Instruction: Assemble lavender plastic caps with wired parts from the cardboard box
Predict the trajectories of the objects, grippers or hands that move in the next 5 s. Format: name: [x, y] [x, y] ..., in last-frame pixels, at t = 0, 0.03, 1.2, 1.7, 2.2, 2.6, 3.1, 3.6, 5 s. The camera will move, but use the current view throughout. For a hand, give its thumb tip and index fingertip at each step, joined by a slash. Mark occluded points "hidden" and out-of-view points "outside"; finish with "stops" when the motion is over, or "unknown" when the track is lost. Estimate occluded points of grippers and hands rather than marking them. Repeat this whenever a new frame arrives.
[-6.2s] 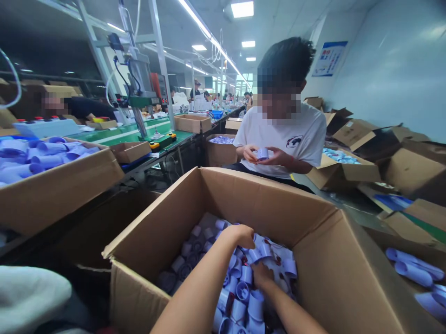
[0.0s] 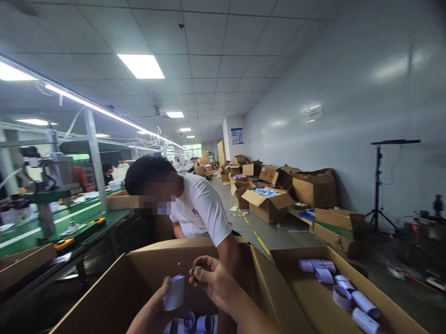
lavender plastic cap: [174, 292] [175, 291] [165, 283] [173, 282] [175, 283] [178, 282] [178, 285] [180, 286] [193, 295]
small part with red wires: [194, 271] [193, 272] [185, 297] [176, 313] [181, 304] [187, 290] [186, 292] [182, 291] [196, 302]
left hand: [178, 275]/[180, 274] [181, 280]/[181, 274] [156, 268]/[162, 272] [162, 269]/[174, 267] [163, 272]/[178, 273] [173, 273]/[183, 278] [177, 274]/[184, 279] [176, 274]/[185, 273] [190, 286]/[199, 279]
right hand: [196, 270]/[197, 264] [197, 271]/[197, 264] [183, 305]/[182, 299] [171, 324]/[170, 322] [174, 315]/[172, 311] [181, 296]/[179, 293] [184, 294]/[181, 286] [184, 291]/[182, 284] [189, 297]/[190, 289]

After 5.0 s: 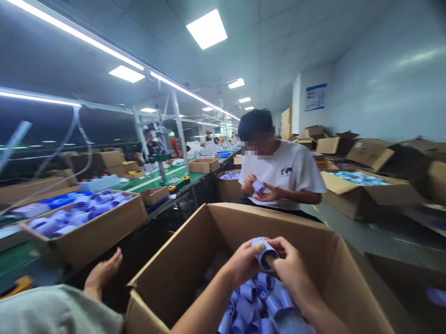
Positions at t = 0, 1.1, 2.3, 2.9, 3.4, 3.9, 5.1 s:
lavender plastic cap: [266, 253] [260, 255] [405, 269] hidden hidden hidden hidden
left hand: [265, 245]/[271, 243] [261, 245]/[268, 246] [267, 242]/[267, 239] [262, 287]/[259, 285] [267, 279]/[267, 276] [262, 284]/[261, 279] [271, 258]/[266, 268]
right hand: [262, 253]/[261, 246] [260, 254]/[258, 248] [388, 260]/[393, 252] [258, 286]/[263, 291] [274, 305]/[278, 313] [266, 310]/[271, 314] [279, 232]/[280, 228]

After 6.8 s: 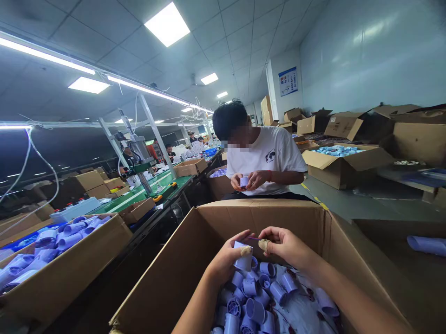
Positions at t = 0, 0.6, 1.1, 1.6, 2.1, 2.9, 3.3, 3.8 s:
lavender plastic cap: [242, 256] [234, 253] [232, 256] [227, 235] [235, 242] [242, 251] [247, 255] [248, 254]
small part with red wires: [259, 241] [257, 240] [257, 244] [258, 240] [254, 257] [255, 262] [249, 256] [250, 256]
left hand: [251, 251]/[252, 231] [239, 248]/[244, 226] [236, 251]/[243, 241] [238, 242]/[227, 220] [239, 250]/[240, 232] [241, 263]/[251, 246] [249, 268]/[257, 243] [249, 268]/[254, 243]
right hand: [257, 245]/[259, 242] [257, 243]/[256, 242] [261, 245]/[258, 244] [259, 242]/[258, 240] [251, 263]/[252, 257] [252, 268]/[248, 266] [255, 257]/[245, 257] [253, 252]/[244, 255]

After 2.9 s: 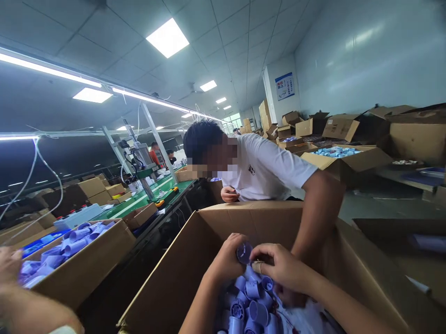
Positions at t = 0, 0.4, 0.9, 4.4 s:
left hand: [243, 264]/[252, 247] [251, 269]/[258, 243] [252, 269]/[256, 243] [249, 275]/[247, 269]
right hand: [254, 268]/[250, 266] [257, 258]/[247, 257] [255, 253]/[246, 256] [261, 276]/[273, 274]

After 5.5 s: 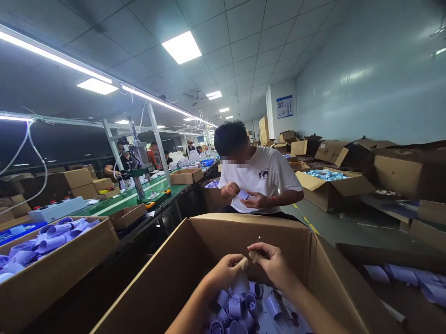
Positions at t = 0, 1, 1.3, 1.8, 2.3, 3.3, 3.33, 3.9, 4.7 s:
lavender plastic cap: [240, 281] [237, 282] [241, 287] [224, 247] [231, 255] [235, 251] [236, 252] [240, 256] [243, 261]
small part with red wires: [254, 252] [241, 262] [247, 260] [261, 258] [243, 280] [239, 263] [241, 263] stops
left hand: [250, 260]/[248, 274] [235, 251]/[247, 269] [238, 253]/[249, 274] [220, 238]/[224, 235] [224, 230]/[239, 241] [231, 234]/[240, 240] [231, 235]/[240, 241] [238, 239]/[243, 255] [240, 240]/[240, 247]
right hand: [247, 252]/[245, 252] [243, 268]/[232, 258] [242, 264]/[237, 260] [264, 257]/[260, 252] [243, 283]/[242, 282] [237, 270]/[238, 265] [238, 269]/[238, 263] [250, 263]/[240, 259] [249, 256]/[246, 249]

